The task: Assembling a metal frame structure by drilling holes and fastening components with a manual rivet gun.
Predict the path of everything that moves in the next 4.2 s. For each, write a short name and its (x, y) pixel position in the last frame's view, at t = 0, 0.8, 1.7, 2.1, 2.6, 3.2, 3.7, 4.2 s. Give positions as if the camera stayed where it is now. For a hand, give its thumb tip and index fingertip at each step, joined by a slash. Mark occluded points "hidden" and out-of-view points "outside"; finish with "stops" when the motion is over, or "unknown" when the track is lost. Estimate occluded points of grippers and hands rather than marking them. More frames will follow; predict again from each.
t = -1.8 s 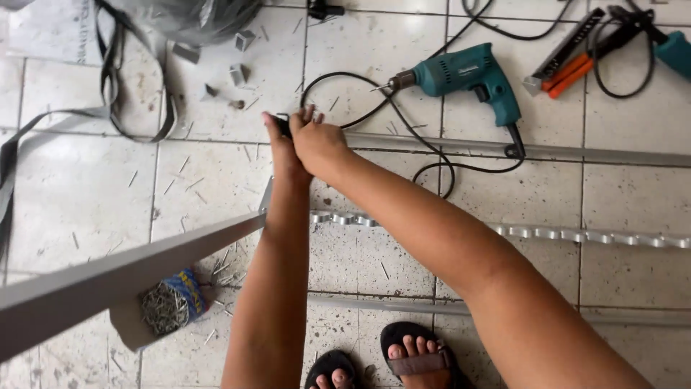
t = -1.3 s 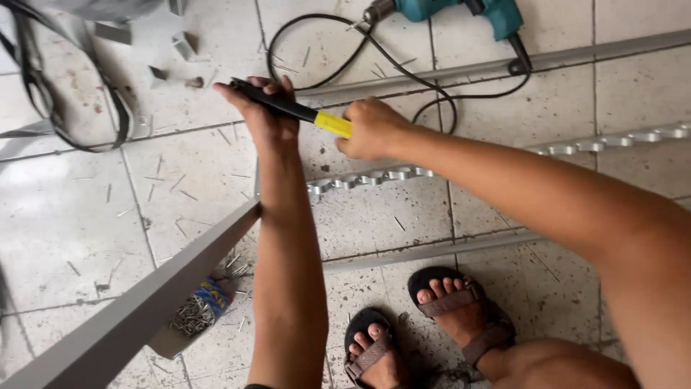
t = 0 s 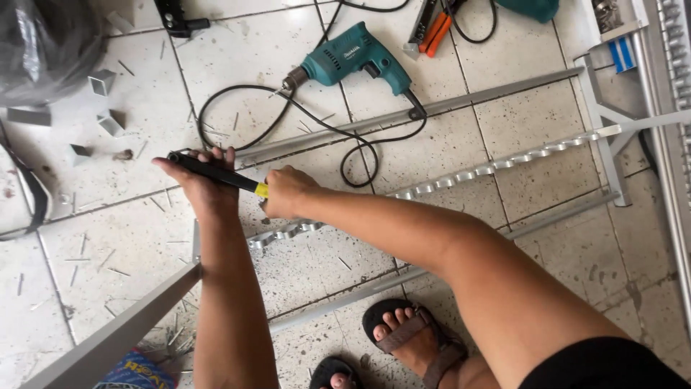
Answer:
black hand rivet gun with yellow grips: (225, 176) (234, 179) (239, 179) (238, 181) (233, 173) (319, 192) outside outside
small angle-cut aluminium tube piece: (110, 122) (110, 122) (110, 122) (110, 122) (110, 122) hidden hidden (129, 104)
left hand: (157, 160)/(196, 154) (158, 163)/(199, 155) (156, 168)/(199, 159) (155, 171)/(197, 161) (151, 176)/(198, 155) (337, 242)/(284, 218) outside outside
right hand: (270, 213)/(276, 201) (271, 213)/(277, 195) (267, 215)/(281, 200) (247, 246)/(276, 214) (269, 206)/(284, 200) (386, 285)/(383, 270) (223, 207)/(231, 199) (117, 138)/(100, 129)

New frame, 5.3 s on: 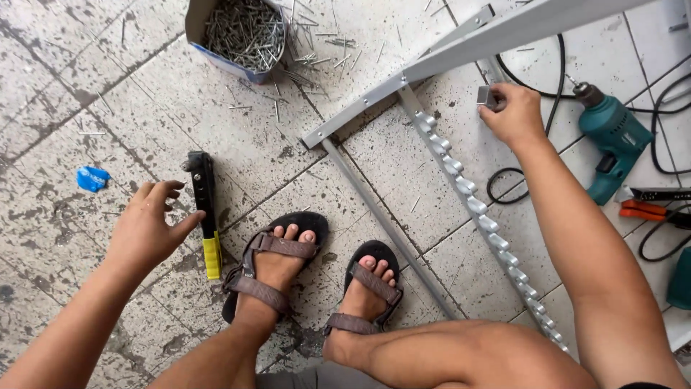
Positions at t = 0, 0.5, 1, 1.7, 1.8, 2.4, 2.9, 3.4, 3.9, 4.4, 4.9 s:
small angle-cut aluminium tube piece: (487, 96) (481, 109) (478, 115) (482, 121) (480, 120) (491, 123) (429, 151) (403, 127) (398, 129) (412, 144) (410, 159)
left hand: (205, 217)/(182, 187) (203, 224)/(188, 198) (209, 221)/(197, 197) (220, 210)/(210, 189) (220, 210)/(210, 189) (215, 195)/(206, 185) (375, 183)/(378, 155) (393, 148)/(399, 118) (387, 147)/(395, 118) (394, 163)/(390, 130) (411, 177)/(414, 150)
right hand: (479, 109)/(487, 90) (470, 119)/(486, 103) (474, 118)/(484, 113) (482, 126)/(488, 115) (481, 125)/(488, 113) (491, 127)/(497, 114) (433, 170)/(440, 149) (401, 171)/(411, 138) (402, 167)/(409, 140) (394, 162)/(408, 139) (402, 168)/(412, 145)

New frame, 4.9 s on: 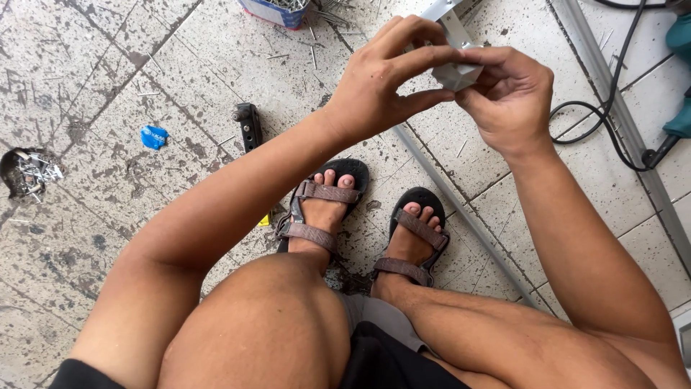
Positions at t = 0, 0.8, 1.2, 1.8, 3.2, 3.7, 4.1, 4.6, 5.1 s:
small angle-cut aluminium tube piece: (457, 75) (464, 120) (466, 125) (460, 122) (491, 4) (476, 19) (459, 23) stops
left hand: (459, 89)/(464, 52) (462, 146)/(463, 98) (461, 150)/(465, 102) (471, 149)/(457, 116) (335, 175)/(328, 133) (292, 200)/(285, 168) (291, 198)/(284, 168) (290, 198)/(284, 169) (296, 191)/(292, 163)
right hand: (448, 85)/(460, 56) (457, 132)/(472, 102) (457, 135)/(473, 108) (448, 136)/(464, 109) (475, 21)/(480, 3) (463, 18)/(465, 8) (450, 25)/(458, 11) (445, 37)/outside (443, 36)/(469, 2)

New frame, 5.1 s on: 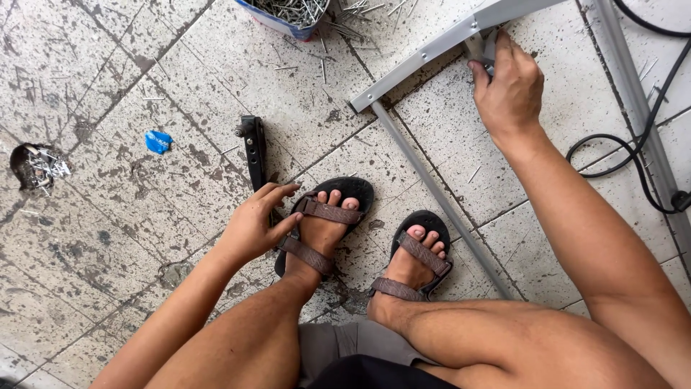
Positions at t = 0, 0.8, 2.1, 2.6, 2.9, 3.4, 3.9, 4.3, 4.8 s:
small angle-cut aluminium tube piece: (489, 52) (496, 53) (473, 11) (475, 18) (476, 14) (481, 21) (472, 23) stops
left hand: (300, 218)/(297, 187) (304, 224)/(303, 192) (515, 16)/(491, 3) (516, 30)/(486, 4) (515, 41)/(491, 1) (518, 46)/(495, 25) (510, 27)/(493, 17) (509, 27)/(492, 20) (493, 29)/(488, 26)

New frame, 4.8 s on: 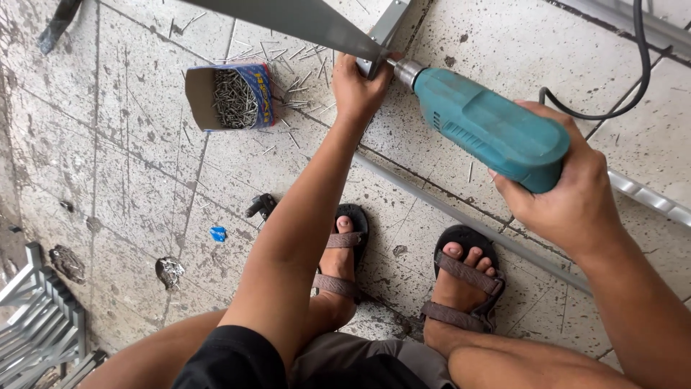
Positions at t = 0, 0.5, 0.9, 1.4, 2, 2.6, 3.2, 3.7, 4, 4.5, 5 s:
teal corded electric drill: (490, 130) (488, 138) (484, 137) (479, 139) (466, 132) (458, 130) (529, 162) (467, 150) stops
left hand: (391, 60)/(387, 60) (393, 61)/(385, 62) (393, 61)/(386, 62) (391, 61)/(386, 63) (389, 64)/(385, 61) (390, 67)/(382, 57) (396, 59)/(379, 51) (395, 57)/(376, 38) (394, 58)/(378, 45) (396, 58)/(382, 47) (397, 57)/(380, 41)
right hand: (492, 180)/(524, 112) (485, 185)/(522, 128) (479, 183)/(516, 133) (473, 181)/(514, 135) (465, 178)/(501, 125) (457, 178)/(488, 121) (520, 211)/(561, 155) (482, 196)/(497, 136) stops

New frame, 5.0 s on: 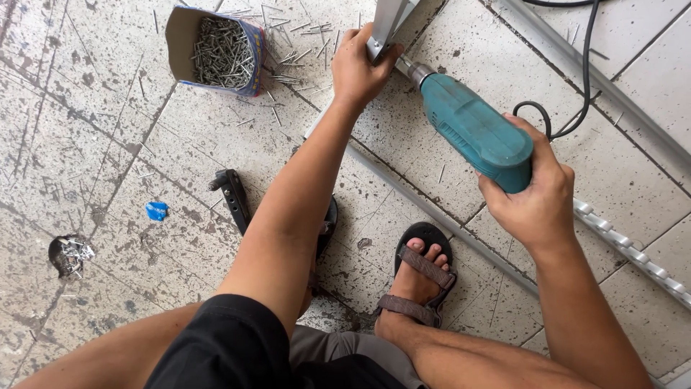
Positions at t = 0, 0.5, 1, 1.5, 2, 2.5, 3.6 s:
teal corded electric drill: (476, 130) (481, 131) (481, 133) (482, 133) (483, 126) (485, 97) (472, 76)
small angle-cut aluminium tube piece: (376, 48) (377, 51) (377, 51) (378, 49) (379, 48) (387, 50) (393, 51)
left hand: (401, 50)/(386, 32) (401, 50)/(386, 29) (401, 51)/(387, 30) (402, 50)/(388, 30) (400, 53)/(388, 27) (405, 54)/(393, 21) (406, 56)/(394, 21)
right hand: (482, 172)/(508, 124) (482, 171)/(515, 124) (482, 175)/(512, 129) (483, 175)/(512, 129) (490, 170)/(514, 116) (514, 141)/(510, 70) (526, 102)/(480, 44)

